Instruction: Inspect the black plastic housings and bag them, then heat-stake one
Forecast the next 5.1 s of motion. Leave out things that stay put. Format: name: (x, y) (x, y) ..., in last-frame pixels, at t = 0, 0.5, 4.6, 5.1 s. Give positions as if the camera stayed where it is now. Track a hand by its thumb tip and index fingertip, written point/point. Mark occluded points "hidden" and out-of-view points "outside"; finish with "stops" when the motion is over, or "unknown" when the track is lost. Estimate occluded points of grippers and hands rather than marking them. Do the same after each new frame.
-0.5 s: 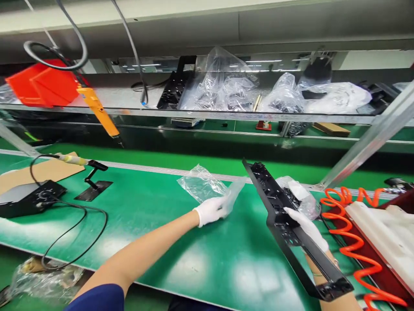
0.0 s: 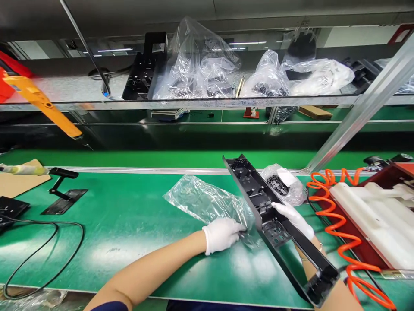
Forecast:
long black plastic housing: (273, 223) (235, 229) (219, 190) (218, 189)
empty clear plastic bag: (210, 206) (231, 232) stops
left hand: (236, 239)/(243, 232) (203, 198)/(208, 200) (177, 192)/(183, 186) (176, 195)/(177, 186)
right hand: (269, 202)/(261, 195) (244, 227)/(230, 222) unknown

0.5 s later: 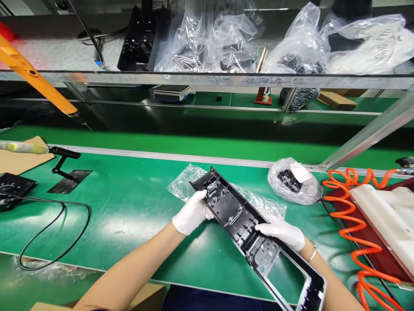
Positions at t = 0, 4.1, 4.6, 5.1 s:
long black plastic housing: (249, 232) (232, 185) stops
left hand: (211, 190)/(215, 192) (184, 183)/(189, 175) (182, 186)/(183, 176) (181, 187)/(184, 175)

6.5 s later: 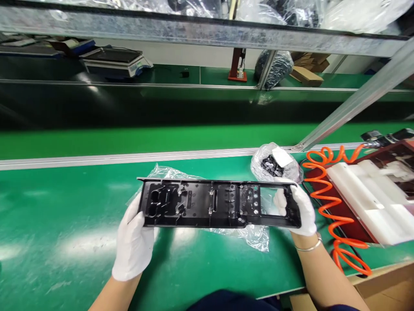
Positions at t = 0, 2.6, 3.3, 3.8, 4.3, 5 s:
long black plastic housing: (220, 204) hidden hidden (172, 252) (178, 246) (183, 242)
small black plastic button: hidden hidden (288, 166) (210, 181) (139, 199) (133, 202)

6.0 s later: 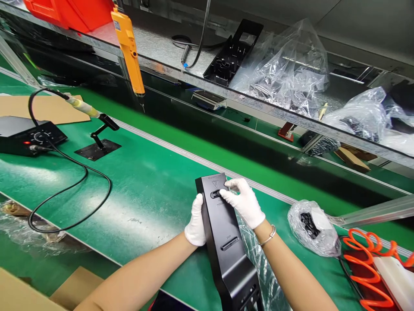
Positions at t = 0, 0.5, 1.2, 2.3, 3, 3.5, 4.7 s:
small black plastic button: (219, 193) (221, 193) (219, 194) (217, 195) hidden hidden (233, 188)
right hand: (220, 190)/(226, 184) (222, 194)/(219, 191) (219, 196)/(218, 193) (216, 195)/(218, 194) (218, 192)/(220, 195) (218, 191)/(220, 195) (233, 185)/(232, 187)

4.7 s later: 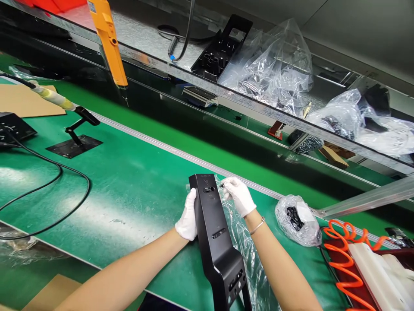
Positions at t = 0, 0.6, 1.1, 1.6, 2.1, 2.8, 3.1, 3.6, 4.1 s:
long black plastic housing: (219, 240) (218, 239) (218, 240) (218, 244) (215, 237) (225, 230) (236, 232) (238, 240) (236, 251)
small black plastic button: (222, 185) (210, 188) (209, 187) (207, 191) (207, 188) (200, 183) (211, 194) hidden hidden
left hand: (196, 190)/(217, 191) (192, 191)/(212, 190) (194, 190)/(212, 190) (191, 195)/(212, 191) (188, 188)/(212, 191) (173, 178)/(200, 175) (200, 192)/(205, 185) (214, 205)/(218, 198) (217, 207)/(218, 204)
right hand: (222, 182)/(221, 184) (209, 184)/(212, 188) (210, 183)/(211, 179) (202, 184)/(202, 184) unknown

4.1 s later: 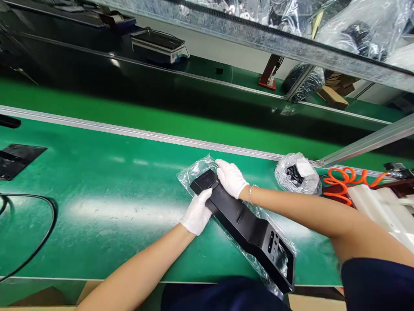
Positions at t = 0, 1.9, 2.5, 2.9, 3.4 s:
left hand: (213, 189)/(214, 184) (211, 188)/(213, 182) (207, 192)/(212, 185) (211, 191)/(212, 184) (204, 188)/(210, 184)
right hand: (217, 174)/(213, 165) (202, 193)/(193, 184) (205, 183)/(199, 173) (204, 186)/(196, 178) (216, 166)/(214, 156)

